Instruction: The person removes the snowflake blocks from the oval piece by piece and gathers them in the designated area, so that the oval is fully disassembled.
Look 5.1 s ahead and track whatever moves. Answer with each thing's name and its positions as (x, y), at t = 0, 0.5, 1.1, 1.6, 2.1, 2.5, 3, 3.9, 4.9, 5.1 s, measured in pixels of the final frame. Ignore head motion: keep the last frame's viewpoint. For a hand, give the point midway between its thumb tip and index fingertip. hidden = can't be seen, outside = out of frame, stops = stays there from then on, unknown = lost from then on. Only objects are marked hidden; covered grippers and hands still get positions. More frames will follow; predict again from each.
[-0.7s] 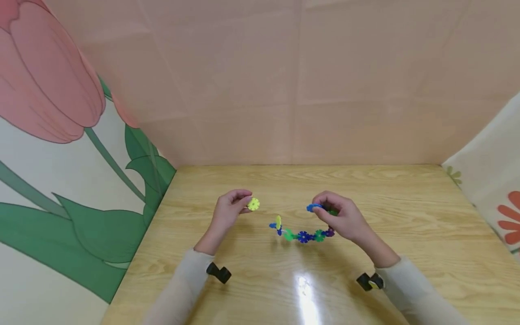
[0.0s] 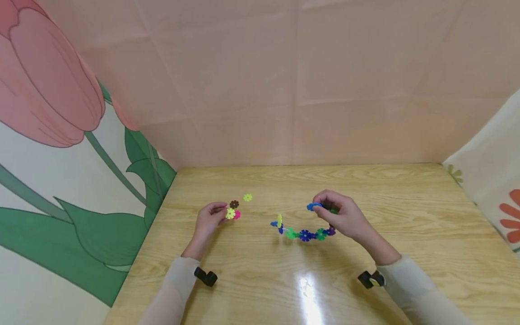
light blue snowflake block: (312, 206) (310, 204) (305, 206) (302, 207) stops
left hand: (237, 208) (228, 209) (225, 207) (249, 199) (297, 205) (307, 211) (306, 207) (308, 208) stops
right hand: (324, 208) (323, 206) (319, 214) (318, 214) (315, 214) (314, 215) (314, 209) (318, 216) stops

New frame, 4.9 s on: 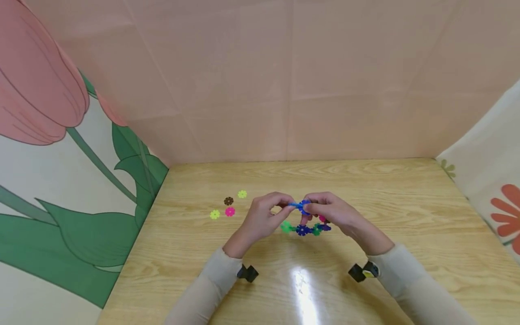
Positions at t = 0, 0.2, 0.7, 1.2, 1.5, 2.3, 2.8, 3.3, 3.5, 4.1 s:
chain of interlocked snowflake blocks: (310, 229) (311, 231) (310, 225) (306, 224) (308, 230) (309, 211) (310, 239) (317, 223) (317, 214) (318, 220)
light blue snowflake block: (295, 205) (295, 206) (295, 204) (294, 204) (294, 204) (276, 195) (266, 196) (247, 202) (244, 204) (245, 207)
dark blue snowflake block: (305, 206) (305, 208) (304, 206) (303, 206) (304, 209) (313, 204) (304, 207) (312, 200) (313, 196) (315, 194)
green snowflake block: hidden hidden hidden (313, 207) (312, 210) (323, 208) (315, 210) (322, 203) (324, 202) (326, 199)
left hand: (305, 208) (305, 208) (303, 206) (301, 205) (303, 206) (284, 195) (274, 196) (254, 201) (251, 202) (252, 205)
right hand: (313, 211) (313, 212) (311, 211) (305, 210) (307, 212) (314, 209) (309, 212) (318, 202) (324, 199) (327, 198)

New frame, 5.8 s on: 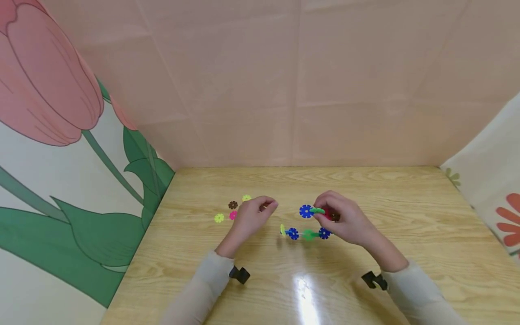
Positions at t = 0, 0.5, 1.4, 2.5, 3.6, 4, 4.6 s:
chain of interlocked snowflake blocks: (323, 233) (311, 230) (310, 229) (313, 231) (314, 235) (320, 235) (324, 236)
dark blue snowflake block: (306, 211) (300, 214) (300, 215) (301, 215) (269, 212) (257, 212) (245, 219)
green snowflake block: (318, 210) (310, 214) (309, 216) (310, 217) (312, 211) (315, 208) (318, 208)
left hand: (287, 204) (309, 214) (310, 216) (309, 215) (276, 211) (264, 210) (252, 218)
right hand: (324, 215) (318, 218) (317, 222) (318, 221) (320, 215) (324, 213) (327, 213)

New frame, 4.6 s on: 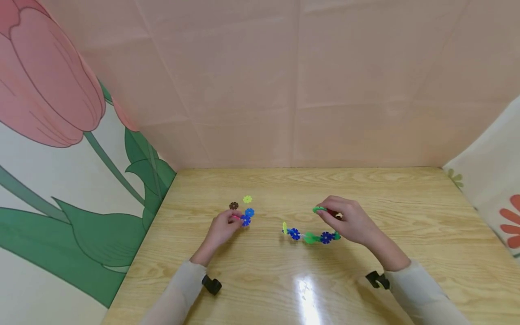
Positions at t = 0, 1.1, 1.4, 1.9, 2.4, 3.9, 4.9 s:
green snowflake block: (318, 209) (317, 211) (314, 210) (308, 213) (300, 212) (295, 209) (293, 208)
left hand: (252, 219) (251, 223) (265, 216) (295, 213) (309, 213) stops
right hand: (327, 214) (326, 217) (325, 215) (321, 216) (316, 215) stops

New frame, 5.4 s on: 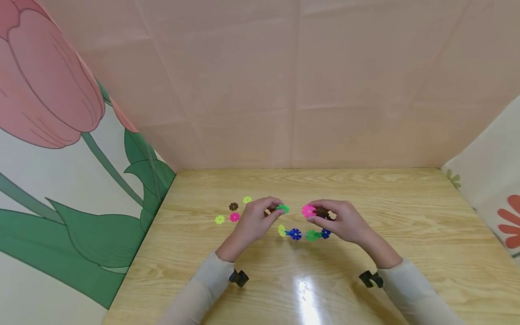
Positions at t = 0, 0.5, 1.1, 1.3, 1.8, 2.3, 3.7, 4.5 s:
green snowflake block: (283, 209) (269, 213) (246, 220) (241, 223) (232, 227) (229, 231) stops
pink snowflake block: (309, 210) (310, 211) (307, 212) (307, 211) (305, 209) (305, 209) (298, 215) (299, 215)
left hand: (294, 210) (278, 213) (254, 219) (248, 222) (240, 226) (237, 230) (300, 214) (308, 213)

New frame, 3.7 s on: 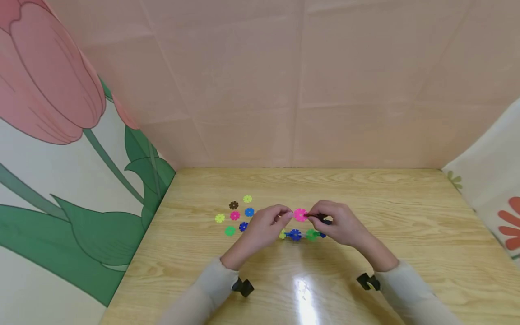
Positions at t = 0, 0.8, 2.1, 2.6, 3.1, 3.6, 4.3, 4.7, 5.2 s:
pink snowflake block: (300, 215) (300, 215) (299, 215) (301, 215) (300, 215) (298, 213) (283, 212) (273, 214) (258, 211)
left hand: (302, 214) (310, 213) (309, 213) (310, 214) (310, 214) (307, 211) (292, 212) (282, 213) (267, 210)

